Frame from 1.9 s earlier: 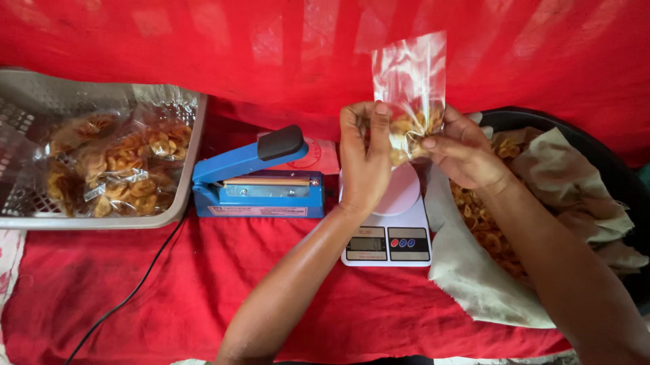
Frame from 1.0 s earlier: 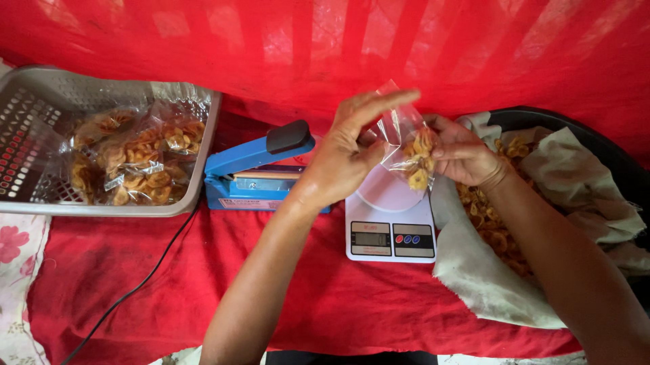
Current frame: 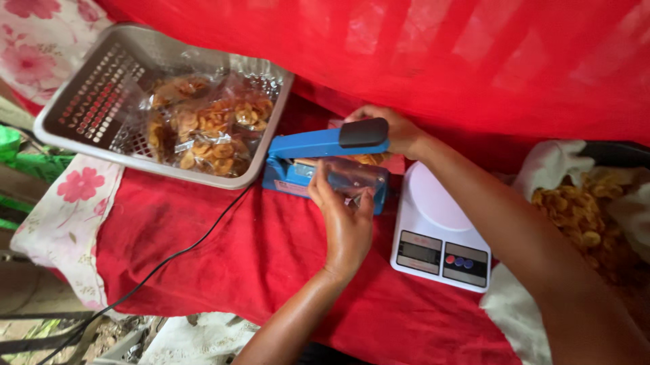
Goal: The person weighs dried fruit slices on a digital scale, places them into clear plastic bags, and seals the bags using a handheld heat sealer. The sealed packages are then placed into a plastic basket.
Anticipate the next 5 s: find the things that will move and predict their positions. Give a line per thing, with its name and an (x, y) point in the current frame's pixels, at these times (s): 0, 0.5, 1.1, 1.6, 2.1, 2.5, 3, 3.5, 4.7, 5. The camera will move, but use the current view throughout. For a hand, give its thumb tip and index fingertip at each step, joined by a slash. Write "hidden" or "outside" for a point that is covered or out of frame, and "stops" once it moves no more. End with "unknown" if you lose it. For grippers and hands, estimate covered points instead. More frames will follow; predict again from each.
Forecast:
clear bag of dried fruit slices: (362, 165) (337, 163) (334, 165) (335, 166) (329, 136) stops
left hand: (370, 193)/(321, 161) (346, 195)/(295, 171) (345, 197)/(294, 174) (347, 196)/(295, 175) (348, 197)/(296, 174) (348, 195)/(297, 174) (350, 195)/(300, 175) (343, 194)/(325, 177) (343, 196)/(319, 175) (343, 196)/(318, 174)
right hand: (355, 126)/(351, 127) (316, 131)/(317, 132) (329, 114)/(326, 110) (324, 136)/(305, 119) (340, 160)/(315, 146) (345, 164)/(324, 151) stops

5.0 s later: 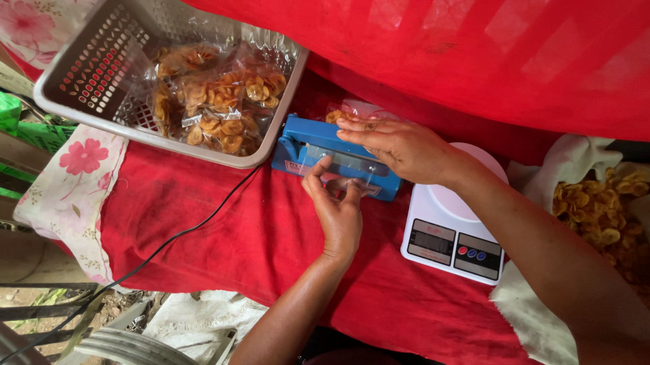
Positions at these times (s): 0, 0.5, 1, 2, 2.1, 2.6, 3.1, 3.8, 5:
clear bag of dried fruit slices: (346, 116) (346, 114) (346, 114) (345, 115) (345, 115) (344, 116) (345, 116) (344, 115) (364, 145)
right hand: (365, 149)/(340, 132) (364, 149)/(340, 134) (363, 149)/(339, 134) (363, 150)/(339, 136) (362, 150)/(338, 136) (362, 151)/(338, 136) (363, 151)/(339, 136) (361, 148)/(336, 133) (376, 117)/(368, 113)

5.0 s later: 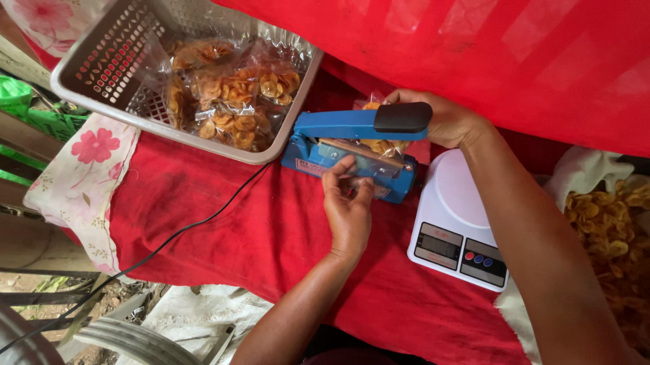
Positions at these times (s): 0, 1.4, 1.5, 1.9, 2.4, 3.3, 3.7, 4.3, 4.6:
clear bag of dried fruit slices: (380, 145) (366, 150) (366, 150) (361, 160) (361, 117) stops
right hand: (394, 117)/(385, 113) (415, 35)/(404, 28) (385, 88)/(376, 71) (365, 137)/(343, 121) (371, 146)/(348, 129) stops

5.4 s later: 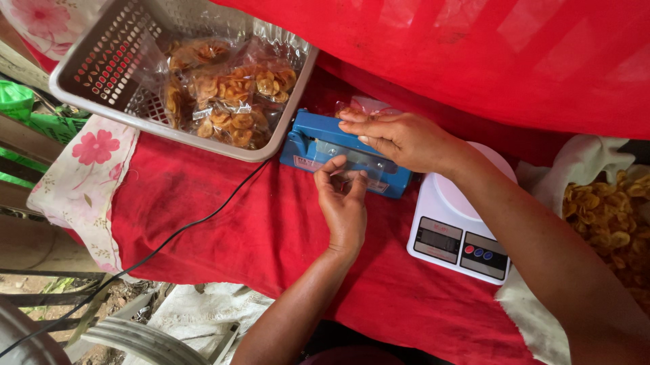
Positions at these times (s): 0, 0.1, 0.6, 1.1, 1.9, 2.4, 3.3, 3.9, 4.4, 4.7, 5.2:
clear bag of dried fruit slices: (355, 111) (356, 110) (356, 109) (356, 110) (357, 112) (363, 146) (363, 137) (362, 146) (363, 159) stops
right hand: (364, 142)/(342, 126) (364, 142)/(343, 126) (363, 141)/(343, 126) (364, 141)/(342, 126) (364, 142)/(340, 126) (391, 97)/(385, 101) (391, 104)/(382, 90) (415, 54)/(411, 44) (358, 128)/(336, 111) (362, 134)/(341, 119) (363, 135)/(343, 120)

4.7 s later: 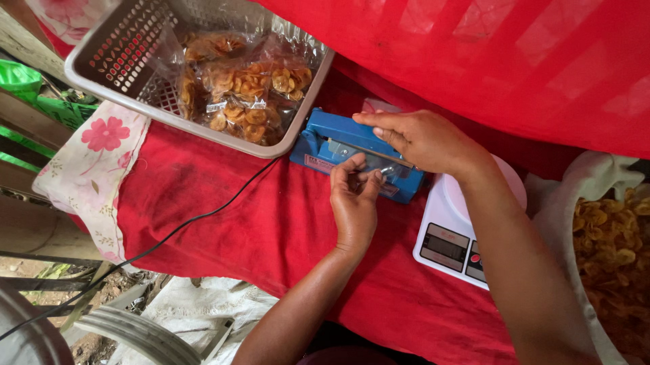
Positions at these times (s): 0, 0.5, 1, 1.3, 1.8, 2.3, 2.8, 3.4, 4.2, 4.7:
clear bag of dried fruit slices: (378, 160) (378, 164) (379, 165) (379, 164) (380, 164) (381, 163) (379, 164) (379, 165) (379, 165) (396, 155)
left hand: (378, 172)/(364, 157) (378, 173)/(363, 157) (379, 173)/(371, 159) (382, 174)/(372, 160) (383, 175)/(373, 160) (384, 175)/(374, 159) (383, 174)/(375, 159) (382, 174)/(375, 160) (384, 173)/(374, 158) (399, 167)/(389, 150)
right hand: (378, 135)/(358, 118) (379, 136)/(360, 120) (377, 134)/(359, 119) (377, 134)/(359, 120) (377, 135)/(359, 120) (378, 135)/(359, 120) (377, 135)/(359, 119) (377, 135)/(358, 119) (378, 135)/(360, 117) (469, 155)/(455, 104)

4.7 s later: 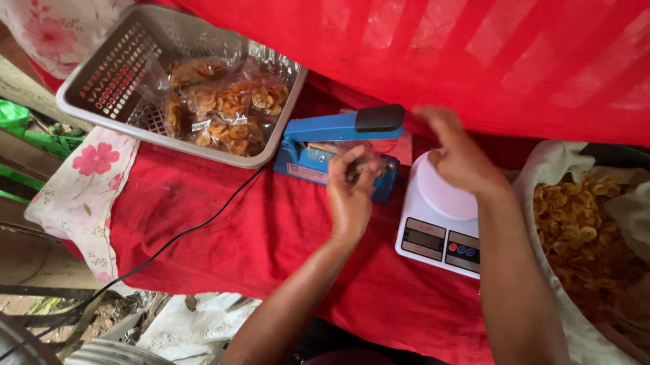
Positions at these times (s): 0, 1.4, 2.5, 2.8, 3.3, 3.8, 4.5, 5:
clear bag of dried fruit slices: (370, 158) (469, 146) (460, 145) (425, 42) (172, 103) stops
empty clear plastic bag: hidden hidden hidden hidden hidden hidden (390, 142) (437, 138)
left hand: (371, 167)/(360, 152) (463, 140)/(462, 137) (440, 136)/(448, 135) (437, 136)/(444, 134) (454, 157)/(451, 176) (473, 168)/(458, 184) (465, 162)/(453, 180) (448, 155)/(453, 174)
right hand: (432, 152)/(414, 107) (480, 144)/(477, 138) (473, 140)/(471, 135) (446, 20)/(426, 14) (436, 64)/(424, 59) (407, 144)/(405, 130) (398, 141)/(392, 124) (466, 123)/(467, 120)

